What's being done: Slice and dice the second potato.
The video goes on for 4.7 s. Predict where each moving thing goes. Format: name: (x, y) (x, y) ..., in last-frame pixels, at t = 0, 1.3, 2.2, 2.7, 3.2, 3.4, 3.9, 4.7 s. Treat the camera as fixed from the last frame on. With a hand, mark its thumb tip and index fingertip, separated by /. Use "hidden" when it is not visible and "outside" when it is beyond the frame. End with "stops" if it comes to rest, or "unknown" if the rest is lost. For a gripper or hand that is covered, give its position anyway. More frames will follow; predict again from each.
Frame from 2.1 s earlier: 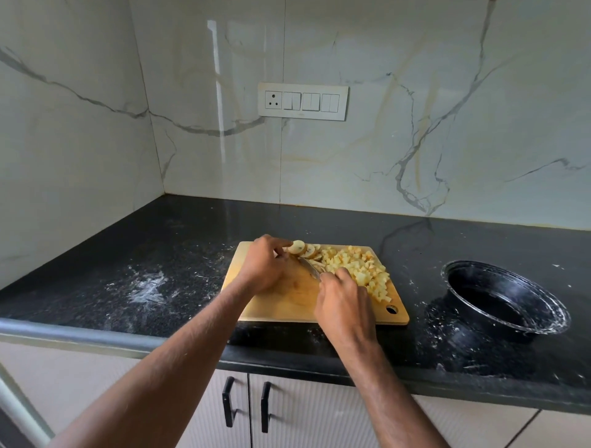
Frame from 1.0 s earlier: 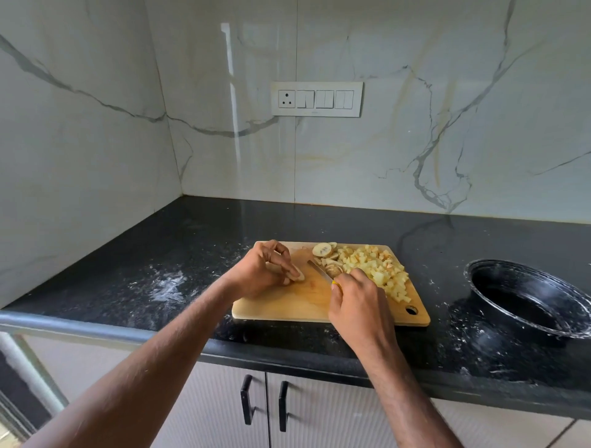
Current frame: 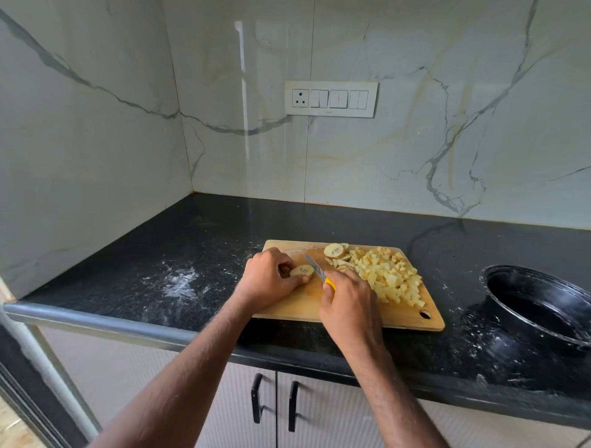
left hand: (311, 276)/(296, 271) (311, 273)/(302, 262) (312, 273)/(302, 263) (304, 272)/(297, 264) (306, 273)/(300, 265) (307, 272)/(301, 263) (304, 273)/(302, 266) (300, 271)/(294, 261)
right hand: (327, 282)/(327, 268) (324, 292)/(323, 280) (329, 296)/(323, 287) (339, 295)/(335, 283) (327, 290)/(324, 278) (328, 286)/(323, 277) (320, 287)/(315, 275) (323, 290)/(321, 280)

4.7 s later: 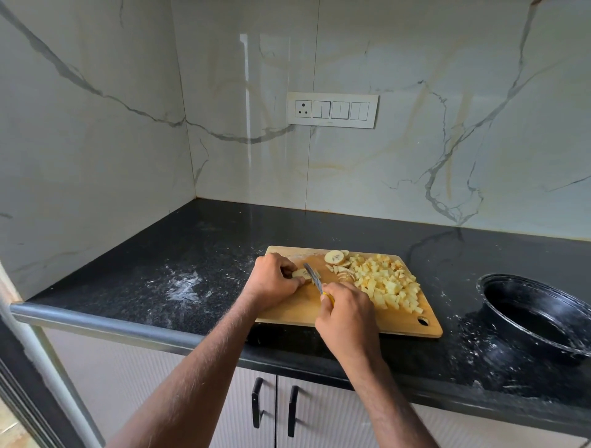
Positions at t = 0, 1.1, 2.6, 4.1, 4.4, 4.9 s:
small knife with yellow handle: (319, 285) (310, 277) (312, 284) (311, 278) stops
right hand: (324, 295)/(322, 287) (316, 291)/(313, 279) (320, 293)/(314, 288) (315, 285)/(312, 278) stops

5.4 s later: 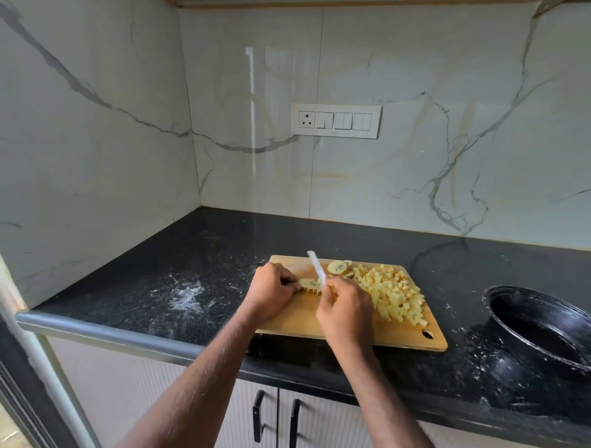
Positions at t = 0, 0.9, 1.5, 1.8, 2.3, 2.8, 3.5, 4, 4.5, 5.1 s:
small knife with yellow handle: (321, 275) (338, 279) (339, 277) (339, 277) (339, 279) (336, 285) (330, 288) (326, 289) (325, 289) (320, 289)
left hand: (299, 286)/(299, 281) (324, 285)/(308, 279) (330, 291)/(328, 284) (330, 288)/(324, 285) (313, 270)/(307, 267) (323, 294)/(307, 278) (309, 285)/(301, 278) (315, 281)/(304, 269) stops
right hand: (327, 288)/(323, 285) (342, 286)/(340, 280) (342, 284)/(342, 280) (342, 284)/(341, 282) (342, 285)/(341, 281) (340, 294)/(340, 286) (337, 294)/(334, 290) (333, 295)/(331, 290) (332, 296)/(330, 292) (325, 299)/(323, 294)

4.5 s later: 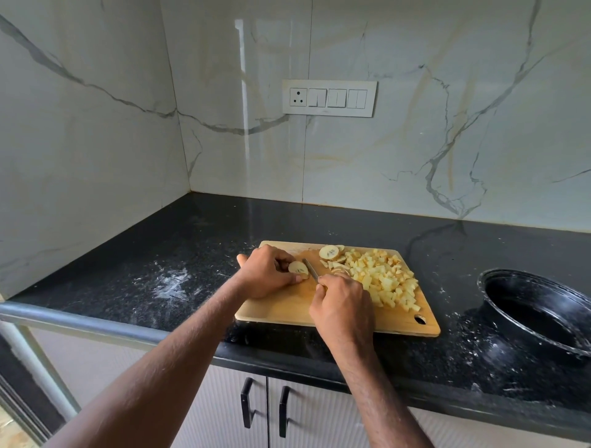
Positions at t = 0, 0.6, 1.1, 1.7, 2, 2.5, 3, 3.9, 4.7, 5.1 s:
small knife with yellow handle: (315, 275) (309, 275) (305, 272) (301, 266) (307, 270) (303, 270) (302, 271) (300, 270) (296, 265) (300, 268)
left hand: (303, 271)/(294, 256) (305, 267)/(295, 256) (303, 267)/(296, 259) (298, 266)/(297, 269) (299, 268)/(289, 270) (298, 265)/(289, 254) (301, 267)/(289, 258) (300, 268)/(291, 261) (295, 267)/(292, 263) (297, 263)/(293, 259)
right hand: (322, 282)/(320, 278) (314, 285)/(313, 280) (313, 289)/(308, 284) (308, 281)/(304, 270) (314, 281)/(312, 273) (310, 278)/(308, 278) (309, 278)/(307, 278) (308, 279)/(304, 275) (303, 278)/(297, 265) (309, 281)/(303, 270)

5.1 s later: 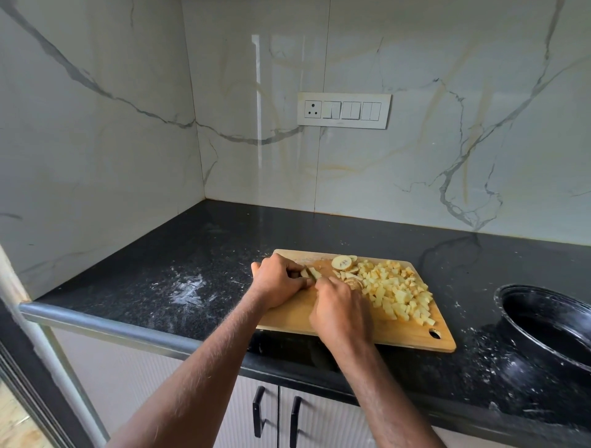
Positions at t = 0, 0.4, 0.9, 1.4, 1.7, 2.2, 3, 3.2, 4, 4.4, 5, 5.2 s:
small knife with yellow handle: (314, 278) (318, 279) (314, 279) (311, 279) (310, 278) (307, 275) (316, 287) (339, 288) (332, 280) (304, 279) (335, 281) (336, 280)
stack of potato slices: (307, 273) (309, 273) (309, 273) (308, 273) (309, 273) (307, 271) (310, 273) (314, 274) (313, 274) (311, 272) (342, 274) (342, 274)
left hand: (310, 273)/(306, 268) (310, 275)/(301, 263) (304, 274)/(302, 266) (305, 273)/(302, 268) (304, 272)/(302, 268) (304, 273)/(305, 270) (304, 270)/(303, 267) (309, 270)/(302, 268) (300, 267)/(299, 275) (283, 263)/(292, 255) (331, 246)/(338, 244) (344, 255)/(346, 248)
right hand: (322, 291)/(317, 280) (325, 288)/(322, 285) (321, 285)/(318, 286) (318, 284)/(317, 283) (317, 286)/(315, 283) (312, 285)/(312, 277) (325, 298)/(321, 295) (347, 298)/(343, 304) (340, 287)/(336, 288) (312, 291)/(309, 285) (340, 291)/(338, 286) (338, 287)/(339, 284)

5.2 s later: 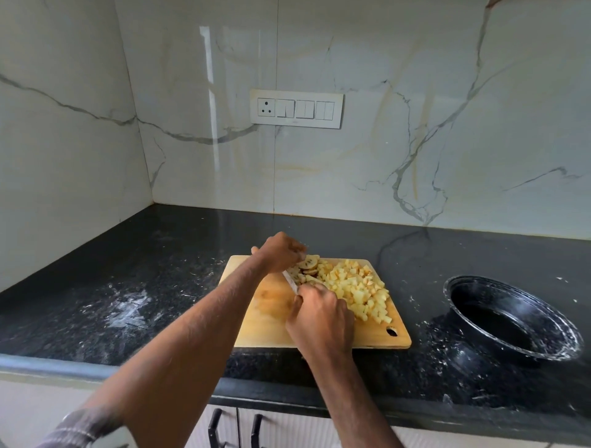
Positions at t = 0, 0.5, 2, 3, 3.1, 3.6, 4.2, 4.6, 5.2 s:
small knife with yellow handle: (294, 285) (294, 284) (275, 288) (277, 296) (280, 299) (277, 296) (265, 283) (270, 285) (261, 284)
stack of potato slices: (307, 260) (299, 252) (257, 283) stops
left hand: (303, 257)/(305, 250) (296, 254)/(294, 252) (270, 286)/(262, 278) (269, 283)/(261, 272) (270, 283)/(261, 272) (264, 280)/(257, 274) (263, 280)/(261, 274) (260, 281)/(257, 277) (260, 285)/(255, 284)
right hand: (296, 292)/(298, 289) (301, 294)/(300, 290) (283, 294)/(280, 293) (286, 307)/(281, 307) (291, 311)/(285, 314) (286, 308)/(282, 314) (275, 290)/(271, 291) (280, 294)/(275, 297) (268, 294)/(266, 292)

